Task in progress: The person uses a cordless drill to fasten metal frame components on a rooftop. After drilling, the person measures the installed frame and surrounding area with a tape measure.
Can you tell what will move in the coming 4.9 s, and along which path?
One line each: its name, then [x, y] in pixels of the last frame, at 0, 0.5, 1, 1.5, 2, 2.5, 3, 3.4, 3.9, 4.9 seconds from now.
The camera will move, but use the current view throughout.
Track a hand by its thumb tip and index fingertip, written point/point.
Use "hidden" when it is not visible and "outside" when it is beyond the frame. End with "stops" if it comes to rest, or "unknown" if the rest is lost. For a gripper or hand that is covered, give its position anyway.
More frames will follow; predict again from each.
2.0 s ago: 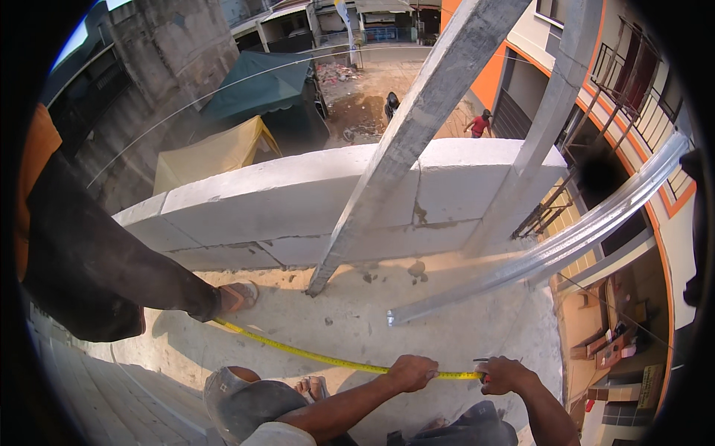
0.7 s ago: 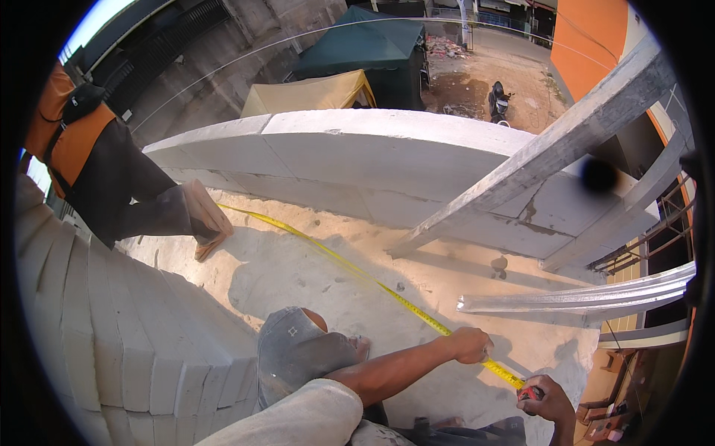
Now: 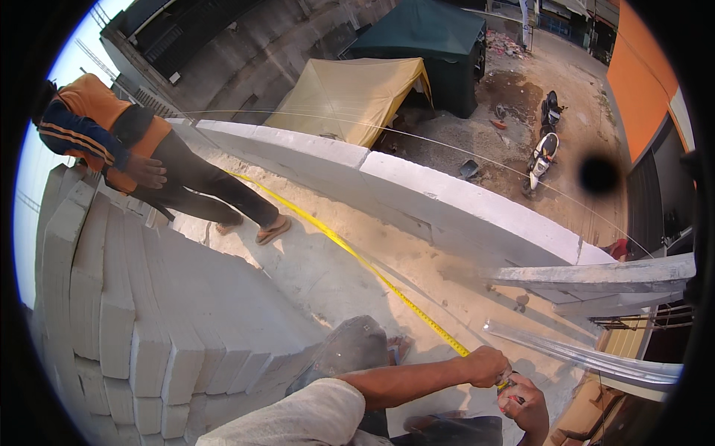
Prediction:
red tape measure with yellow blade: [509, 389] [522, 428] [374, 364] [533, 401] outside hidden hidden outside outside outside
left hand: [492, 381]/[495, 378] [426, 376]/[429, 374] [462, 391]/[457, 382] [238, 290]/[258, 305] [171, 375]/[226, 388] unknown
right hand: [504, 404]/[505, 399] [505, 430]/[510, 418] [451, 399]/[466, 373] [460, 359]/[460, 348] [106, 371]/[169, 409] [139, 323]/[177, 364] [170, 404]/[189, 427] outside [171, 337]/[181, 343] [207, 235]/[217, 243]

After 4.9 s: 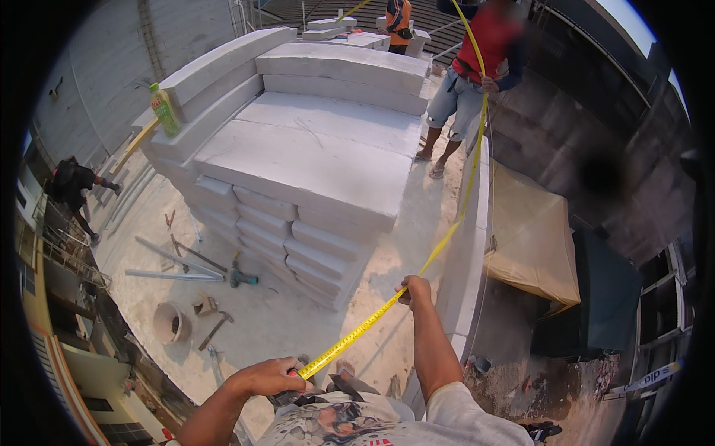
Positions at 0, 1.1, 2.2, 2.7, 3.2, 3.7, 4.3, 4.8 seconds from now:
red tape measure with yellow blade: [290, 385] [72, 339] [30, 252] [39, 261] [43, 228] [43, 248] [58, 264] [66, 252]
left hand: [310, 389]/[300, 382] [103, 368]/[93, 333] [36, 273]/[33, 269] [41, 256]/[39, 256] [48, 238]/[46, 234] [49, 263]/[48, 260] [61, 262]/[62, 263] [67, 248]/[71, 249]
right hand: [409, 280]/[404, 282] [347, 36]/[329, 51] [97, 30]/[101, 31] unknown

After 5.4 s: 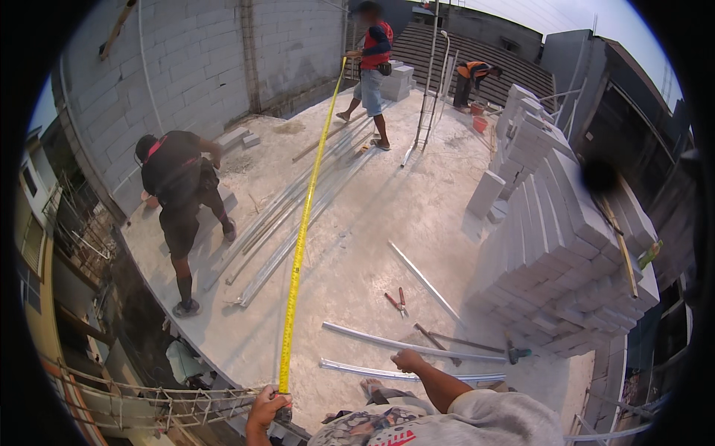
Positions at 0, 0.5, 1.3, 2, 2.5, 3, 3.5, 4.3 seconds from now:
red tape measure with yellow blade: [283, 406] [296, 413] [311, 429] [302, 437] [299, 441] [293, 426] [294, 441] [293, 428]
left hand: [288, 397]/[285, 392] [303, 403]/[297, 398] [317, 422]/[312, 422] [307, 428]/[301, 424] [303, 433]/[298, 429] [295, 428]/[291, 426] [296, 438]/[293, 437] [297, 419]/[298, 416]
right hand: [391, 358]/[399, 366] [402, 360]/[410, 368] [397, 363]/[399, 360] [405, 328]/[412, 336] [406, 325]/[412, 334] [442, 237]/[443, 229] [378, 347]/[382, 351] [401, 368]/[406, 373]

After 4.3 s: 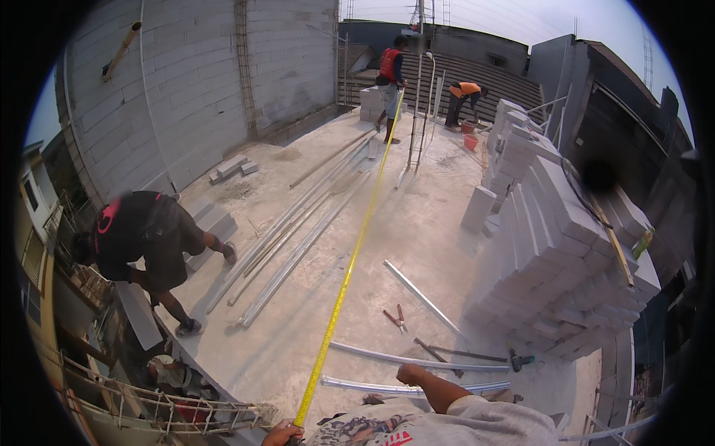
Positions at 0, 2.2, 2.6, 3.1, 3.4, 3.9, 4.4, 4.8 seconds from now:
red tape measure with yellow blade: [294, 437] [275, 421] [271, 416] [257, 424] [254, 426] [255, 420] stops
left hand: [297, 428]/[299, 426] [284, 416]/[284, 410] [278, 410]/[277, 403] [265, 420]/[263, 412] [261, 421]/[258, 413] [263, 414]/[261, 407] stops
right hand: [400, 377]/[405, 382] [409, 393]/[412, 397] [405, 390]/[408, 396] [407, 392]/[411, 396] [402, 387]/[407, 392] [406, 391]/[408, 397] stops

